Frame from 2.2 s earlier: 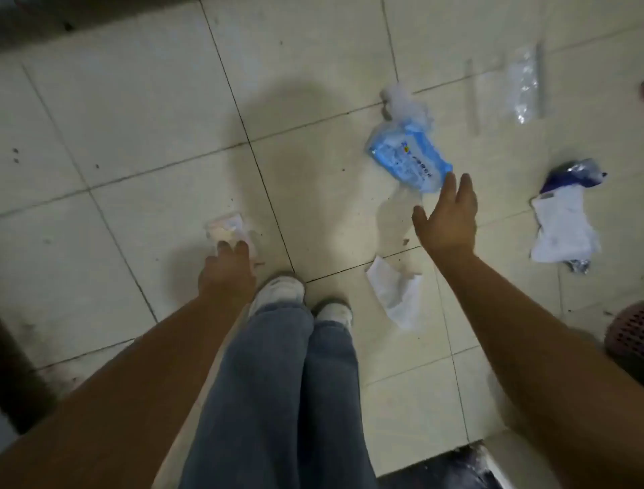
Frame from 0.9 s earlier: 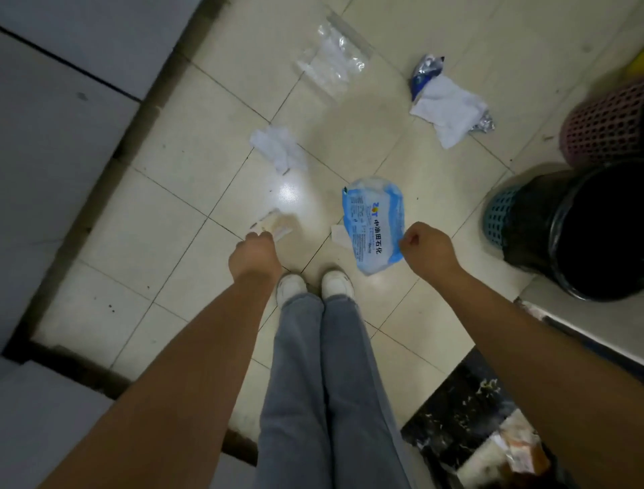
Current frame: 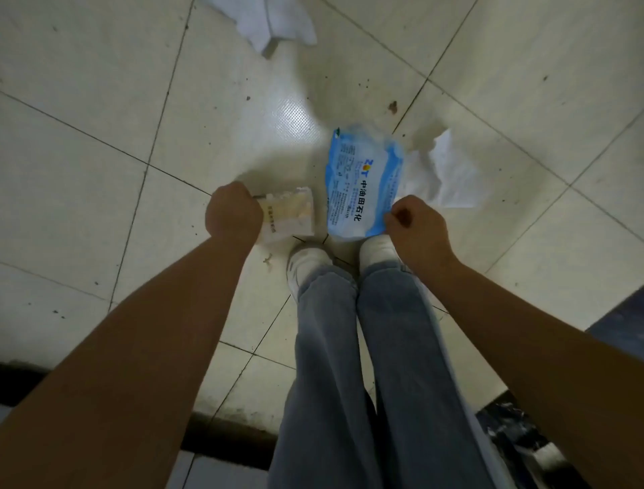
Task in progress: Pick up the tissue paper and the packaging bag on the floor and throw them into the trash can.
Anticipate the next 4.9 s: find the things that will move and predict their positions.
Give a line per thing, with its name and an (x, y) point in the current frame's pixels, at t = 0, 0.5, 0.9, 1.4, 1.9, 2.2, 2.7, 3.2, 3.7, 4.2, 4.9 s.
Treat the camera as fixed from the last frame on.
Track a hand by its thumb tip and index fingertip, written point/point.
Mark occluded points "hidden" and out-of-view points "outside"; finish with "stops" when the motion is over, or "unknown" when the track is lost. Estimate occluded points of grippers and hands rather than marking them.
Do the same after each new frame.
blue wipes package: (362, 184) outside outside outside outside outside outside outside outside hidden hidden
small beige packet: (285, 214) (441, 133) outside outside outside outside outside outside outside hidden hidden
thin white tissue: (443, 175) (443, 175) (443, 175) (443, 175) (443, 175) (443, 175) (443, 175) (438, 162) outside outside outside

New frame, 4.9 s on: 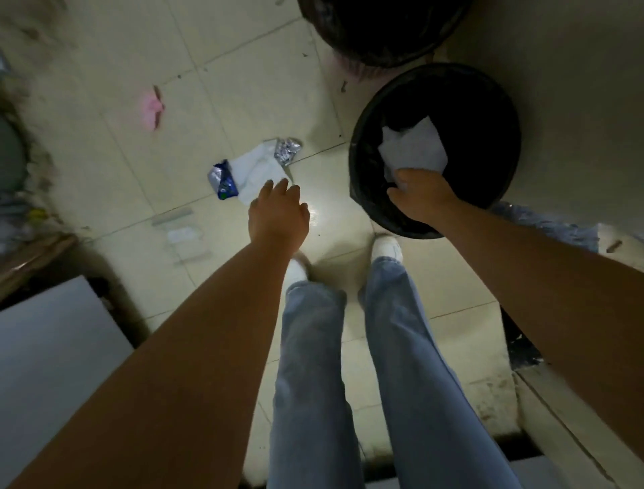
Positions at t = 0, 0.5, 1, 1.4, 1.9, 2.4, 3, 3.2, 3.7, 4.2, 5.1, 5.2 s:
clear zip bag: (181, 237) (181, 237) (181, 237) (194, 235) (159, 192) (380, 158) (417, 134) stops
blue foil wrapper: (222, 179) (222, 179) (226, 176) (227, 176) (202, 167) (438, 165) (426, 167) (426, 167) (426, 167) hidden hidden hidden
large white tissue: (258, 169) (258, 169) (258, 169) (258, 169) (258, 169) (258, 169) (258, 169) (258, 169) (258, 169) (258, 169) (259, 191) (257, 188)
crumpled silver foil: (288, 151) (288, 151) (288, 151) (288, 151) (288, 151) (288, 151) (288, 151) (288, 151) (288, 151) (288, 151) (266, 154) (253, 156)
left hand: (300, 198)/(290, 181) (114, 248)/(109, 234) (163, 247)/(143, 243) (166, 247)/(167, 244) (94, 207)/(104, 205) (335, 159)/(332, 151) (370, 182)/(366, 171) (329, 173)/(328, 159) (136, 137)/(139, 110) (173, 161)/(181, 146) (254, 167)/(272, 151) (244, 171)/(262, 152)
right hand: (389, 186)/(394, 173) (196, 207)/(205, 187) (208, 203)/(223, 196) (202, 195)/(214, 200) (160, 191)/(176, 200) (429, 180)/(429, 199) (450, 183)/(448, 185) (405, 165)/(417, 144) (226, 151)/(254, 137) (248, 158)/(269, 149) (281, 198)/(275, 194) (275, 198)/(269, 196)

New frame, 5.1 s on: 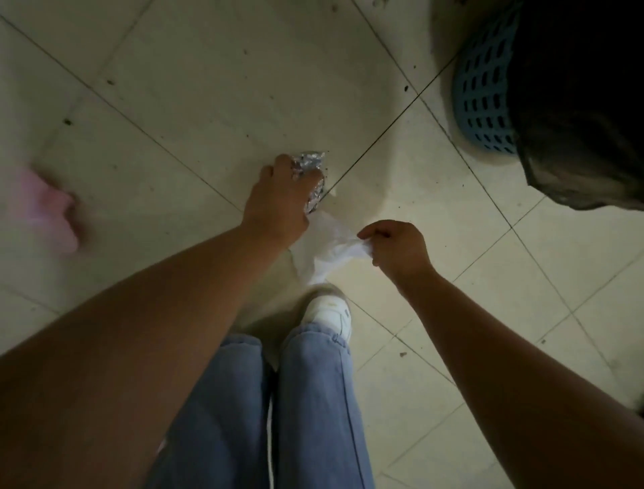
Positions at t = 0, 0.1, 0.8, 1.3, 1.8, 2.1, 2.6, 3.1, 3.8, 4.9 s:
large white tissue: (328, 247) (335, 247) outside outside stops
crumpled silver foil: (311, 175) (303, 192) outside hidden hidden hidden hidden hidden hidden hidden
pink tissue: (45, 209) (45, 209) (45, 209) (45, 209) (45, 209) (45, 209) (47, 157) outside outside outside
left hand: (300, 209)/(314, 165) (298, 229)/(311, 176) outside (33, 238)/(44, 152) outside outside (13, 175)/(22, 155) outside outside unknown
right hand: (379, 241)/(356, 237) (385, 251)/(363, 250) outside (320, 131)/outside outside outside outside outside outside outside

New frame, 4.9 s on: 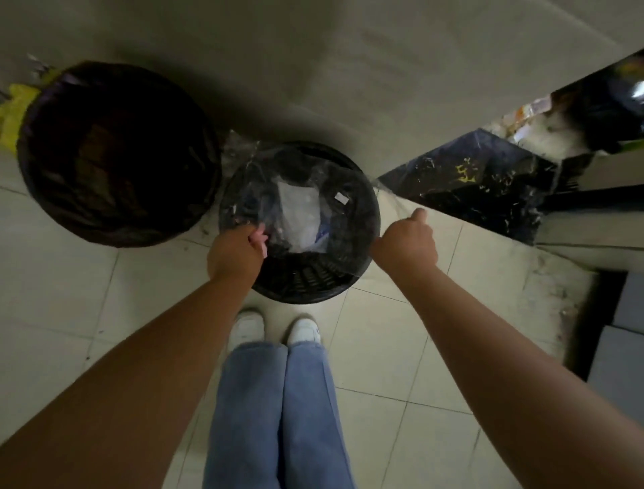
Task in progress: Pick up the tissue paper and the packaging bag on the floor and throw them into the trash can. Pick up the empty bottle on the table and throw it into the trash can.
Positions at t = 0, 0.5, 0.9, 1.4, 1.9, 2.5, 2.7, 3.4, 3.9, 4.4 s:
clear plastic film: (307, 202) (286, 173) (300, 192) (299, 211) (298, 222) stops
left hand: (258, 230)/(258, 235) (274, 210)/(271, 195) unknown
right hand: (376, 242)/(392, 237) (305, 241)/(311, 217) (309, 237)/(311, 226) (312, 248)/(310, 244) (350, 261)/(350, 248) unknown

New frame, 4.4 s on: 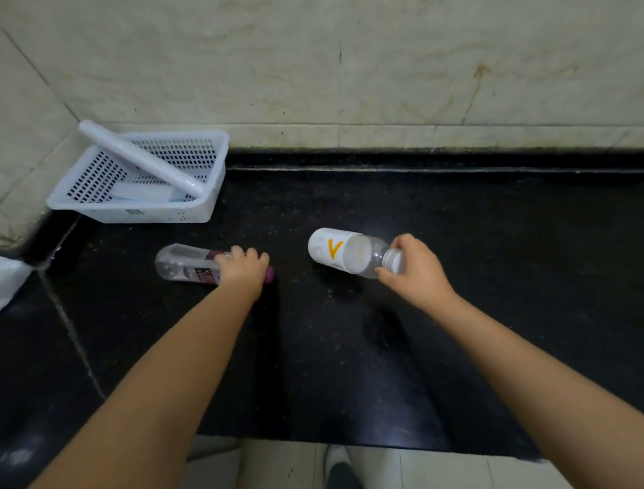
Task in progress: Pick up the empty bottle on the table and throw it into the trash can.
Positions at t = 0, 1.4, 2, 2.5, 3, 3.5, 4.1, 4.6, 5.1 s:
clear bottle with purple cap: (206, 266) hidden hidden outside outside hidden hidden hidden hidden
white-label bottle with orange V: (352, 252) hidden hidden outside outside outside stops

